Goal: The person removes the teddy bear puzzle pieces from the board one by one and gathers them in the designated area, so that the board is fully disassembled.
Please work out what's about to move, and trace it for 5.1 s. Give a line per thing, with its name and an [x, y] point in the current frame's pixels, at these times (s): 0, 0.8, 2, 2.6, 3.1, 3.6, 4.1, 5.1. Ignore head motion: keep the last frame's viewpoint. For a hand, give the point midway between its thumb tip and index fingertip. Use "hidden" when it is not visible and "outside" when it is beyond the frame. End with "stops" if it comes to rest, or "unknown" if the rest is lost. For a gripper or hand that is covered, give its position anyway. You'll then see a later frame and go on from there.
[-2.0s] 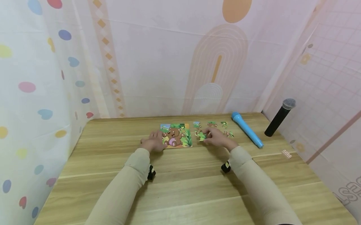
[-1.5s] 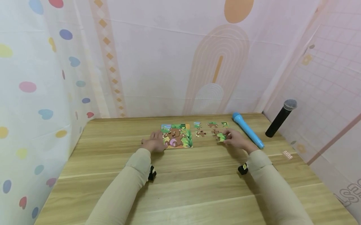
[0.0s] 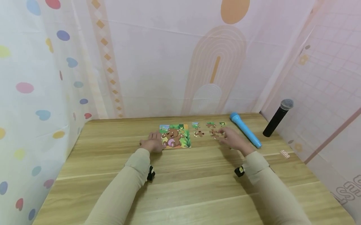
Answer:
pink and brown puzzle piece: [174, 142] [175, 142] [174, 143] [174, 142] [178, 141] [191, 138] [206, 137] [217, 145]
right hand: [209, 136] [170, 142] [168, 142] [168, 143] [171, 141] [184, 138] [200, 137] [211, 144]

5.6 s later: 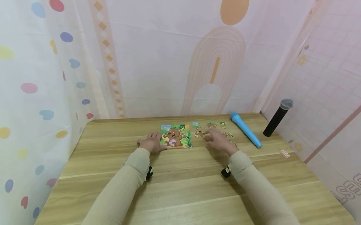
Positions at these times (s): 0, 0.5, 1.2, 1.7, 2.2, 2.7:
yellow and brown corner puzzle piece: [165, 142] [165, 142] [166, 140] [167, 140] [178, 139] [192, 141]
right hand: [196, 137] [164, 140] [161, 139] [162, 138] [172, 138] [185, 139]

